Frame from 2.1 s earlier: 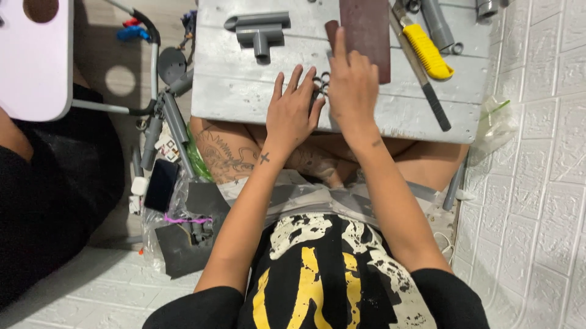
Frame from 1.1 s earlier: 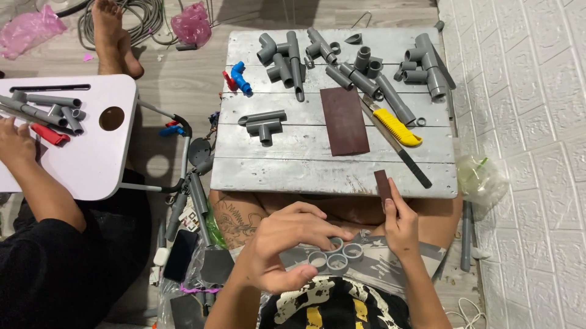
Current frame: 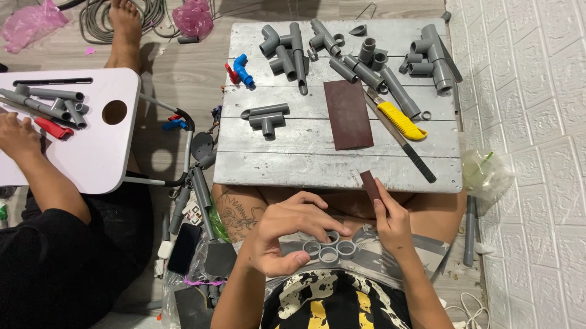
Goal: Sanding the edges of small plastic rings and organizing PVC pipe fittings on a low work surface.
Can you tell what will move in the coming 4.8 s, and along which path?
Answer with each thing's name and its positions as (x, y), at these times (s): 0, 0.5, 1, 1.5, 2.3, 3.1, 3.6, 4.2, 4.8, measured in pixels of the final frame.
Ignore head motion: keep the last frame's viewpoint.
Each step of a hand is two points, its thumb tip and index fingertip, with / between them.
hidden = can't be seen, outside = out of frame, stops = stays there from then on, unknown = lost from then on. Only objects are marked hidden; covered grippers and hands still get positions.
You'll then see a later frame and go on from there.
cluster of small gray PVC rings: (329, 247) (318, 237) (322, 201) (311, 181) (324, 168) (317, 169) (320, 160) (318, 164) (318, 165)
sandpaper-wrapped pipe: (372, 189) (369, 191) (367, 192) (366, 191) (327, 153) (327, 154) (327, 149) (323, 150) (323, 152)
left hand: (308, 261)/(325, 246) (298, 242)/(318, 236) (311, 222)/(332, 208) (318, 194)/(323, 177) (322, 168)/(322, 162) (326, 174)/(319, 167) (325, 169)/(316, 162) stops
right hand: (376, 203)/(376, 181) (375, 203)/(372, 181) (373, 204)/(370, 183) (373, 204)/(370, 184) (332, 165)/(334, 148) (329, 170)/(329, 150) (331, 162)/(331, 142) (325, 164)/(327, 144) (326, 165)/(327, 145)

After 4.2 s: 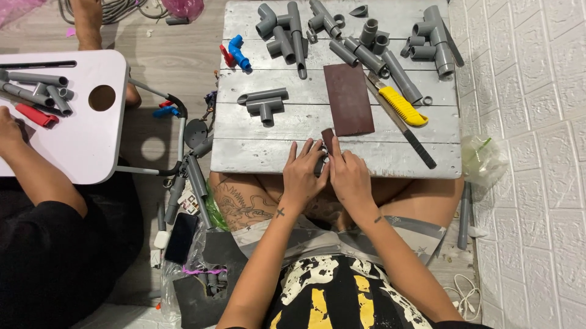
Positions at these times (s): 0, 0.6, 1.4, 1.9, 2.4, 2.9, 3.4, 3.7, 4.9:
right hand: (331, 157)/(333, 136) (332, 159)/(334, 138) (334, 162)/(336, 142) (329, 152)/(331, 131) (331, 145)/(333, 125) (335, 166)/(339, 147) (332, 157)/(334, 138) (334, 152)/(336, 132) (337, 164)/(338, 145)

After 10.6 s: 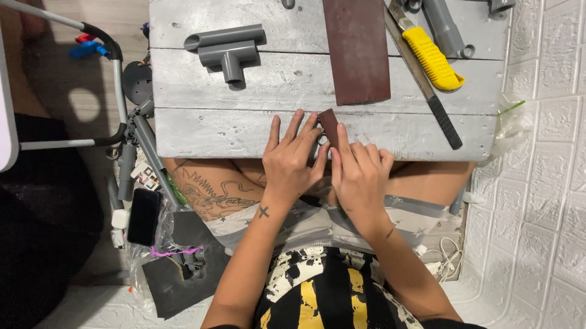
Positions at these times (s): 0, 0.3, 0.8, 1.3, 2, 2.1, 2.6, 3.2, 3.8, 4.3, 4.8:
cluster of small gray PVC rings: (321, 136) (322, 137) (321, 137) (323, 130) (323, 128) (323, 129) (320, 127) stops
sandpaper-wrapped pipe: (331, 130) (329, 124) (329, 128) (355, 129) (339, 134) (338, 133) (335, 133) (328, 122) (329, 125) (327, 118) (318, 108)
left hand: (326, 140)/(320, 128) (326, 141)/(319, 129) (325, 141)/(320, 130) (331, 142)/(316, 125) (324, 134)/(318, 118) (324, 135)/(318, 118) (322, 133)/(315, 120) (321, 133)/(315, 117) (319, 130)/(312, 114) stops
right hand: (331, 146)/(337, 122) (331, 140)/(337, 116) (330, 144)/(336, 120) (357, 148)/(364, 123) (339, 150)/(346, 128) (338, 150)/(344, 128) (335, 150)/(340, 129) (331, 139)/(334, 115) (334, 139)/(337, 118) (333, 134)/(334, 111) (326, 123)/(324, 99)

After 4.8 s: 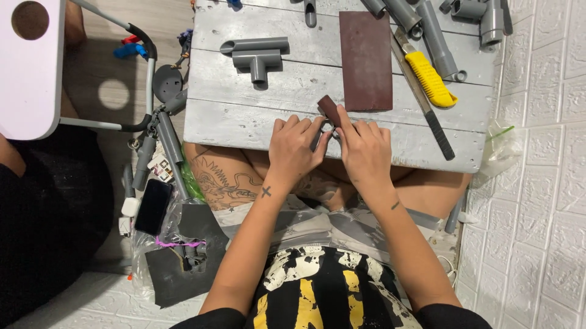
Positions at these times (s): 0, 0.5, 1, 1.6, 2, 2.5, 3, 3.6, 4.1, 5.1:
cluster of small gray PVC rings: (328, 127) (331, 119) (356, 20) outside outside outside outside (329, 15) (322, 22) outside
sandpaper-wrapped pipe: (331, 112) (340, 108) outside outside outside outside outside outside (343, 1) (356, 7)
left hand: (328, 132)/(323, 116) (329, 129)/(320, 113) (350, 38)/(349, 12) outside outside outside outside outside/(332, 5) outside/(334, 1) outside
right hand: (336, 127)/(337, 105) (347, 125)/(347, 101) outside outside outside outside (370, 6)/outside (351, 11)/outside (340, 19)/(347, 1) (347, 2)/outside

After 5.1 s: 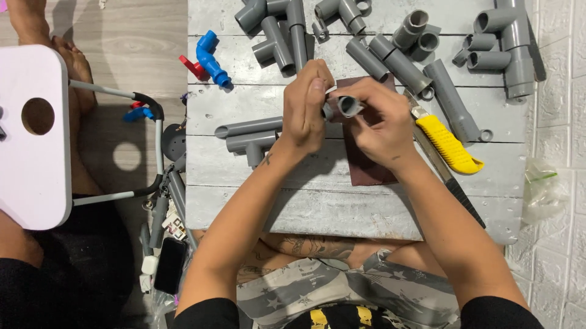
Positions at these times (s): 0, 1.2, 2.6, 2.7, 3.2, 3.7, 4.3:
cluster of small gray PVC rings: (327, 108) (320, 114) (326, 82) (330, 87) (328, 85) (323, 86) (312, 80)
sandpaper-wrapped pipe: (348, 108) (334, 113) (398, 64) (405, 73) (411, 80) (404, 80) (391, 84)
left hand: (313, 73)/(327, 96) (309, 84)/(320, 99) (315, 64)/(319, 77) (317, 71)/(323, 81) (316, 65)/(323, 78) (305, 72)/(313, 80) (295, 66)/(304, 74)
right hand: (338, 102)/(337, 104) (326, 121)/(325, 108) (391, 86)/(396, 67) (404, 89)/(397, 67) (412, 101)/(403, 68) (404, 92)/(388, 74) (399, 94)/(382, 67)

